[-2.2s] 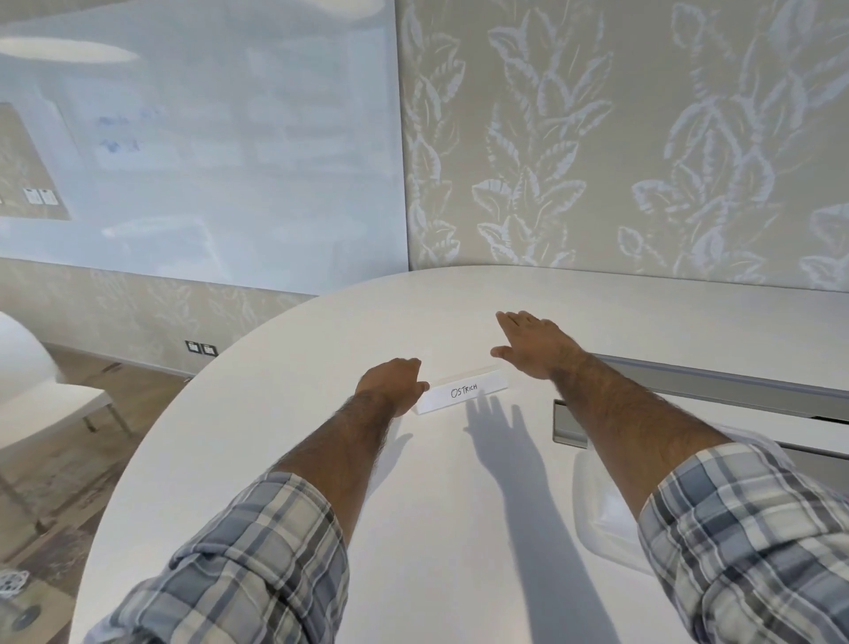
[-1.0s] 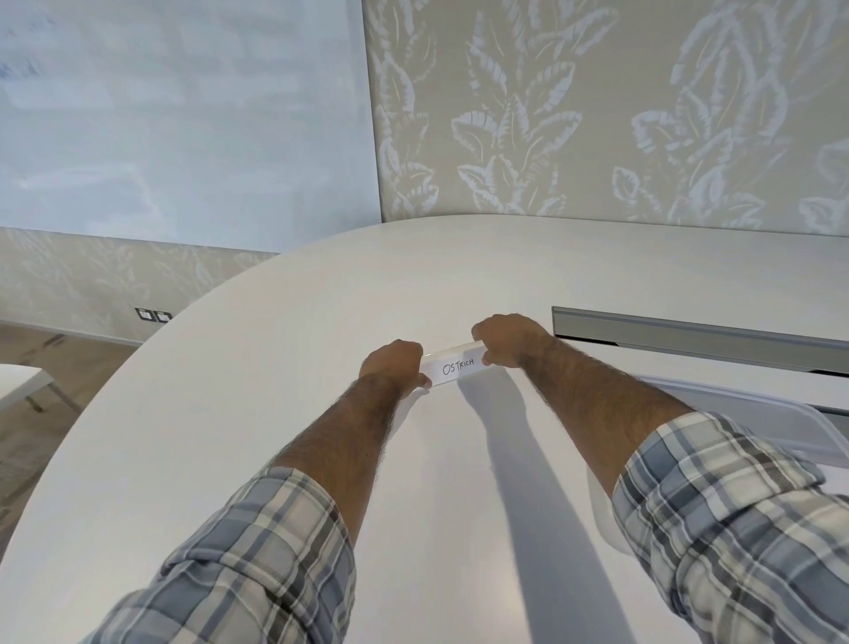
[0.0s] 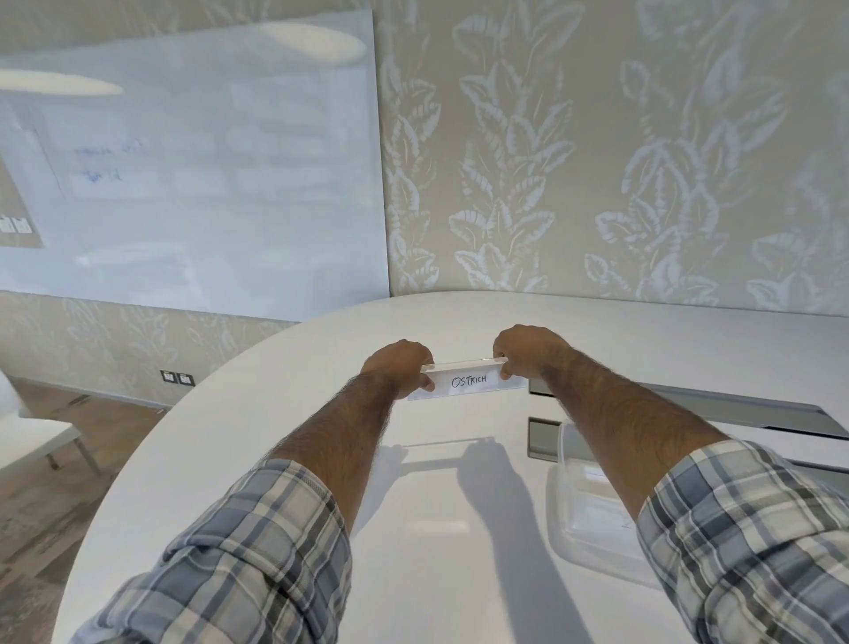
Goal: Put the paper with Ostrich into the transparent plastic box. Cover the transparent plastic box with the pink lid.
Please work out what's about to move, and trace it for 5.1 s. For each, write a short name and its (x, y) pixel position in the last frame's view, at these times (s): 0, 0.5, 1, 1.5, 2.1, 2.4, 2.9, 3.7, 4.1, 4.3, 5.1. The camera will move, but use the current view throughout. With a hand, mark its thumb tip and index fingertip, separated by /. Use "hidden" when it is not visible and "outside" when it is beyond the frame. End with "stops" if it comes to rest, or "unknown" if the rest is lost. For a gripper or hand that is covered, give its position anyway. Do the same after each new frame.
white name card labeled Ostrich: (467, 380) (562, 370) (671, 401) (670, 425) (653, 457) (646, 465) (647, 477) (640, 484) stops
left hand: (429, 386)/(429, 364) (519, 374)/(518, 346) (615, 402)/(609, 373) (622, 426)/(615, 391) (602, 453)/(601, 424) (594, 458)/(594, 433) (591, 466)/(593, 446) (587, 470)/(589, 450) (587, 473)/(587, 454) (585, 472)/(586, 455) (628, 425)/(609, 384)
right hand: (509, 375)/(502, 357) (619, 371)/(610, 346) (740, 405)/(726, 376) (735, 432)/(724, 407) (713, 463)/(703, 442) (706, 468)/(696, 448) (709, 476)/(697, 457) (701, 482)/(691, 462) (703, 484)/(700, 476) (706, 482)/(704, 480) (676, 450)/(680, 399)

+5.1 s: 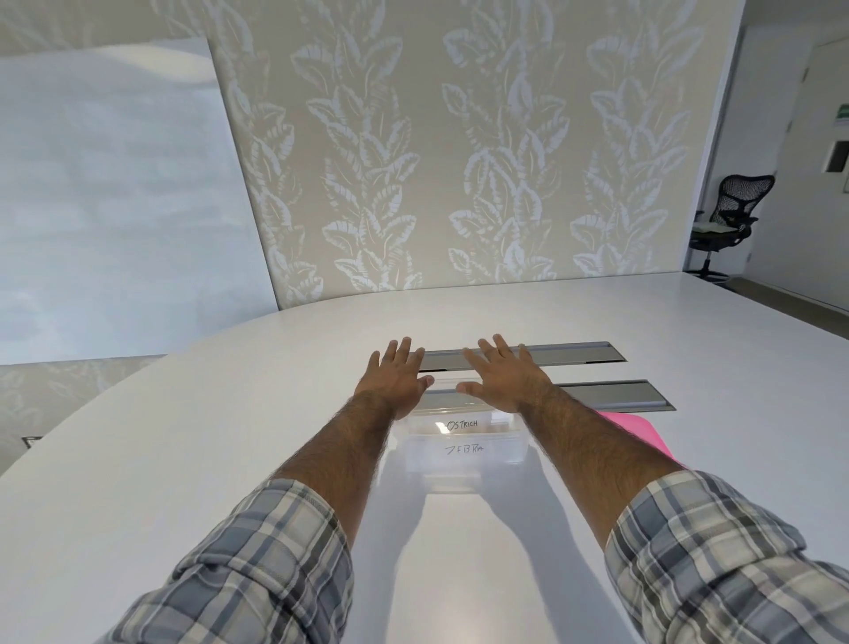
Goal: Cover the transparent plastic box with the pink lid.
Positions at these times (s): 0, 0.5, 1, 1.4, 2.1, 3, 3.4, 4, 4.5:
pink plastic lid: (634, 432) (634, 432) (634, 432) (634, 432) (633, 466) (639, 460) (643, 458) (616, 427) (565, 388)
left hand: (428, 372)/(418, 344) (450, 371)/(430, 332) (557, 416)/(535, 362) (629, 436)/(598, 389) (614, 462)/(573, 454) (593, 453)/(595, 453) (595, 428)/(597, 426) (564, 387)/(569, 391) (495, 386)/(497, 392)
right hand: (460, 383)/(468, 346) (488, 382)/(500, 336) (605, 399)/(614, 347) (668, 408)/(665, 362) (661, 462)/(672, 449) (656, 461)/(664, 448) (659, 406)/(675, 402) (647, 374)/(661, 383) (623, 372)/(622, 374)

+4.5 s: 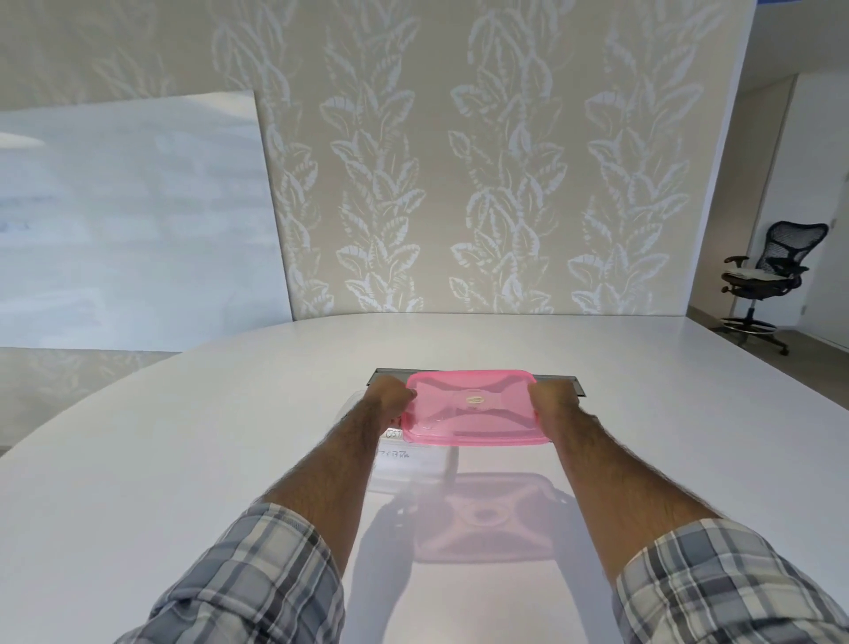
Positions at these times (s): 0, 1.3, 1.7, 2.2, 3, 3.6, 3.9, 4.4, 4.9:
pink plastic lid: (475, 405) (401, 405) (403, 415) (406, 417) (412, 421) (414, 424) stops
left hand: (409, 396)/(412, 402) (334, 393)/(336, 387) (339, 404)/(338, 398) (346, 405)/(341, 406) (351, 396)/(357, 389) (357, 394)/(357, 395) (362, 383)/(358, 389) (361, 381)/(357, 388) (359, 389)/(364, 383)
right hand: (534, 397)/(532, 399) (433, 393)/(445, 392) (435, 402)/(444, 402) (440, 404)/(447, 404) (444, 394)/(454, 403) (452, 392)/(455, 403) stops

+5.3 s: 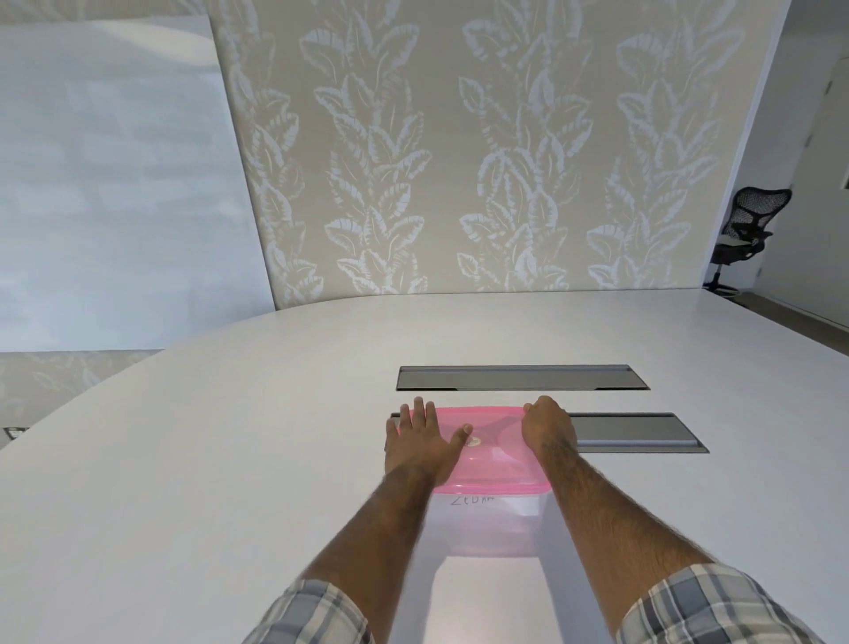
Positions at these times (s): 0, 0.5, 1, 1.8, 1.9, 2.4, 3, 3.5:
right hand: (531, 406)/(535, 414) (516, 393)/(523, 406) (525, 400)/(521, 406) (525, 394)/(535, 414) (533, 399)/(541, 424) (537, 422)/(549, 457) (494, 432)/(509, 418) (477, 435)/(507, 409)

